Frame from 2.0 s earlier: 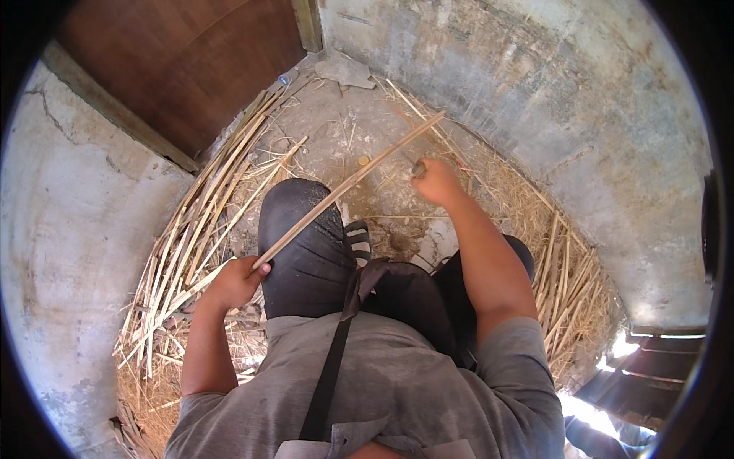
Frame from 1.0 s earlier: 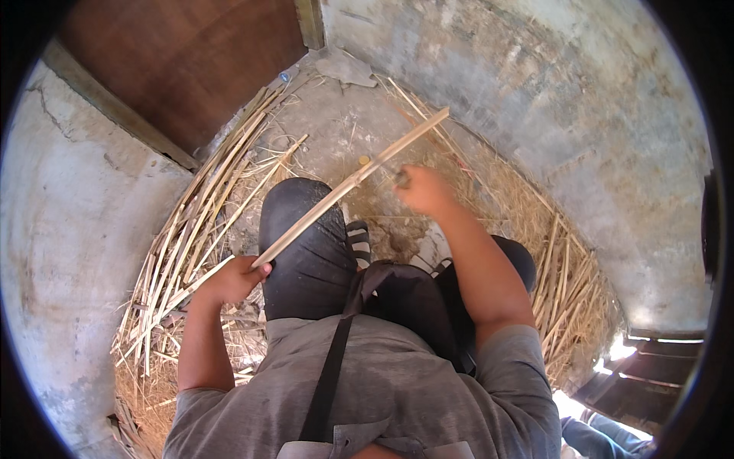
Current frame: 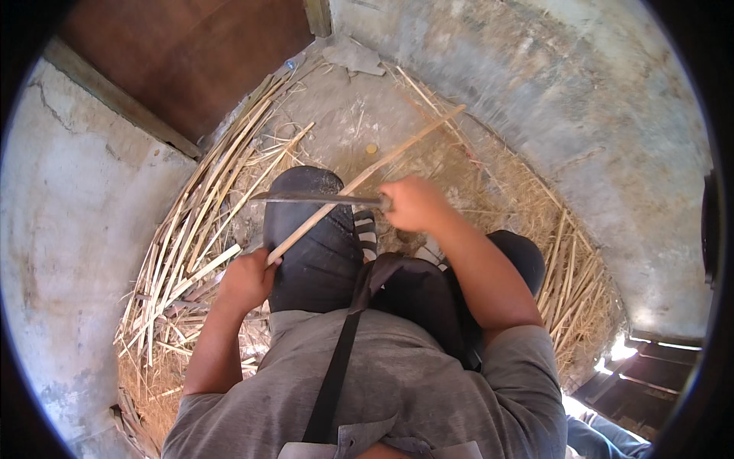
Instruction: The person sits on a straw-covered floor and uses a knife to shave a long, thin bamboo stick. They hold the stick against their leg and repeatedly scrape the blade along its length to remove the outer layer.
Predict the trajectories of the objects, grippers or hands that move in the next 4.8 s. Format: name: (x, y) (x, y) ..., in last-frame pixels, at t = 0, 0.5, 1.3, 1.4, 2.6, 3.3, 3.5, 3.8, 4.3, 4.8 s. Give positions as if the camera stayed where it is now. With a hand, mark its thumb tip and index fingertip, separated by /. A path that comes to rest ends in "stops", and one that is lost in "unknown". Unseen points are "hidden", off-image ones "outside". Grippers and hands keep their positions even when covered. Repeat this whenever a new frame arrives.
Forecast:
long-bladed knife: (333, 200) (346, 186) (406, 149) (369, 163) (370, 170) (395, 145) (347, 195) (391, 151) (415, 144) (425, 144)
right hand: (394, 206)/(393, 190) (404, 197)/(405, 180) (422, 176)/(425, 162) (407, 194)/(409, 175) (399, 188)/(401, 178) (423, 182)/(424, 171) (401, 207)/(399, 193) (417, 186)/(418, 173) (425, 178)/(430, 167) (428, 177)/(433, 165)

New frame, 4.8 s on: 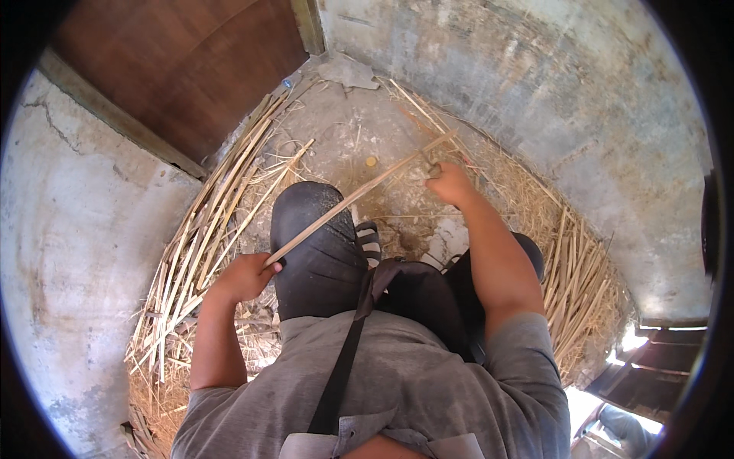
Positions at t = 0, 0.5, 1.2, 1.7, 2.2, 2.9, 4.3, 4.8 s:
long-bladed knife: (420, 154) (417, 146) (363, 180) (348, 198) (381, 165) (373, 171) (389, 165) (393, 161)
left hand: (281, 266)/(270, 268) (281, 265)/(272, 268) (282, 289)/(268, 292) (283, 291)/(263, 284) (288, 292)/(266, 282) (276, 278)/(257, 267) (274, 273)/(260, 276) (274, 273)/(262, 278)
right hand: (424, 185)/(429, 173) (420, 183)/(426, 171) (413, 197)/(417, 182) (401, 207)/(404, 193) (409, 194)/(416, 181) (414, 197)/(420, 185) (411, 190)/(410, 179) (407, 190)/(410, 181)

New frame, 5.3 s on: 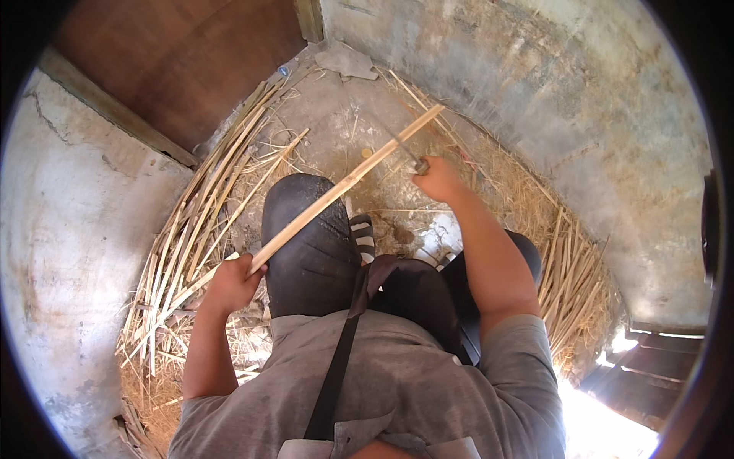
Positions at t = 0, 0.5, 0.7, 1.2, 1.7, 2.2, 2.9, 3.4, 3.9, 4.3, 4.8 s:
long-bladed knife: (399, 142) (397, 154) (399, 150) (410, 139) (389, 144) (372, 164) (367, 180) (377, 176) (389, 166) (393, 157) (385, 158)
right hand: (413, 182)/(413, 172) (409, 186)/(411, 174) (412, 181)/(419, 169) (419, 180)/(424, 169) (416, 191)/(422, 175) (409, 199)/(411, 185) (402, 204)/(403, 189) (406, 200)/(407, 183) (415, 192)/(415, 178) (414, 188)/(413, 178) (410, 194)/(411, 182)

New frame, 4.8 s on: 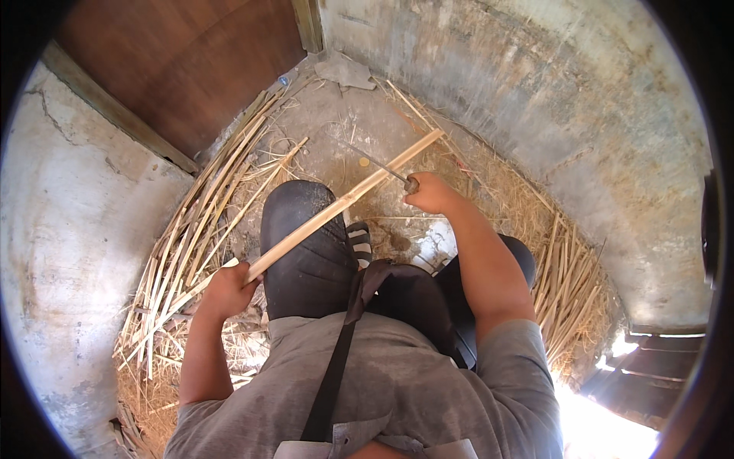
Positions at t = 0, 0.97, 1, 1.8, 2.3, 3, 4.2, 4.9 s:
long thin bamboo stick: (344, 201) (343, 196) (343, 195) (346, 201) (346, 202) (337, 184) (344, 194) (343, 196)
long-bladed knife: (382, 165) (367, 161) (365, 158) (376, 178) (366, 185) (353, 181) (363, 186) (360, 183)
right hand: (406, 200)/(407, 189) (401, 197)/(405, 188) (402, 196)/(406, 187) (400, 203)/(403, 189) (395, 207)/(393, 195) (387, 210)/(389, 196) stops

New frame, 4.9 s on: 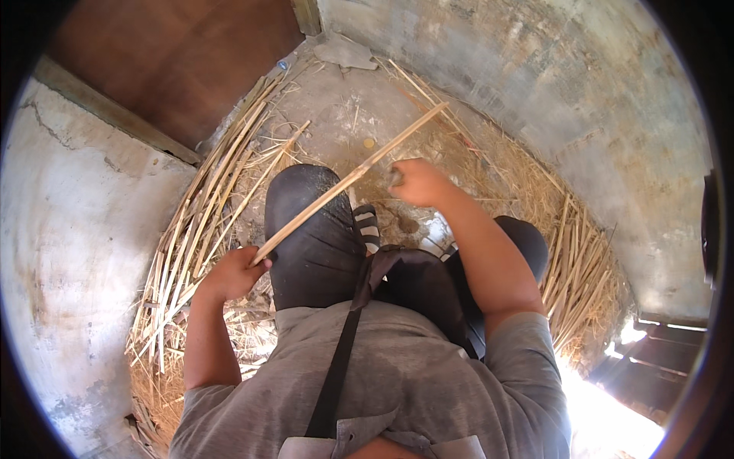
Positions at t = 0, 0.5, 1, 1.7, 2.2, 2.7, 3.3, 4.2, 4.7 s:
long thin bamboo stick: (349, 179) (348, 180) (351, 182) (349, 173) (336, 192) (354, 174) (353, 175) (354, 173) (358, 168)
long-bladed knife: (367, 165) (363, 170) (342, 181) (340, 177) (356, 164) (334, 193) (378, 149) (395, 131) (359, 152)
left hand: (270, 261)/(256, 267) (270, 262)/(257, 265) (271, 261)/(257, 265) (279, 264)/(262, 268) (250, 287)/(236, 263) (279, 275)/(260, 278) (280, 271)/(263, 275) (276, 267)/(260, 274) (282, 269)/(265, 276)
right hand: (394, 192)/(396, 177) (396, 192)/(399, 175) (391, 200)/(391, 182) (389, 197)/(392, 182) (403, 189)/(408, 177) (389, 203)/(394, 190) (402, 186)/(406, 173) (414, 174)/(417, 161) (401, 185)/(412, 172)

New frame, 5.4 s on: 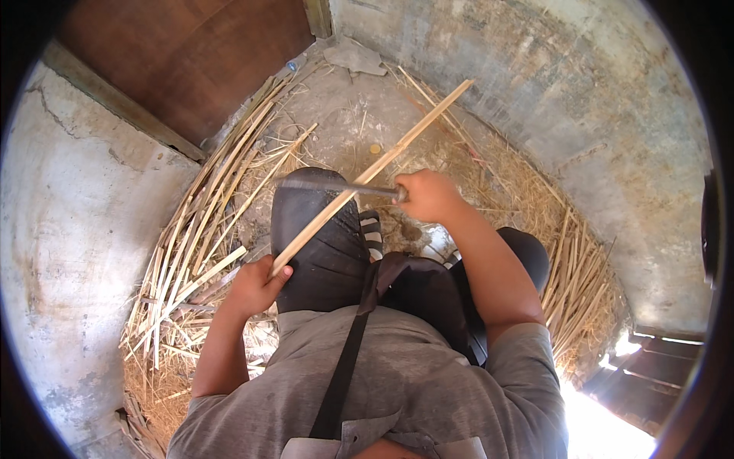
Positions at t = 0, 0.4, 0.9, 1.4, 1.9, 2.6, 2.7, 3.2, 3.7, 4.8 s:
long-bladed knife: (349, 188) (391, 160) (377, 160) (396, 153) (404, 145) (364, 164) (364, 157) (377, 154) (346, 178) (359, 182)
right hand: (401, 205)/(403, 187) (412, 193)/(416, 177) (412, 191)/(416, 181) (414, 186)/(420, 177) (415, 184)/(423, 170) (402, 194)/(408, 184) (403, 193)/(410, 182) (399, 193)/(403, 180) (391, 204)/(394, 190) (401, 202)/(403, 184)

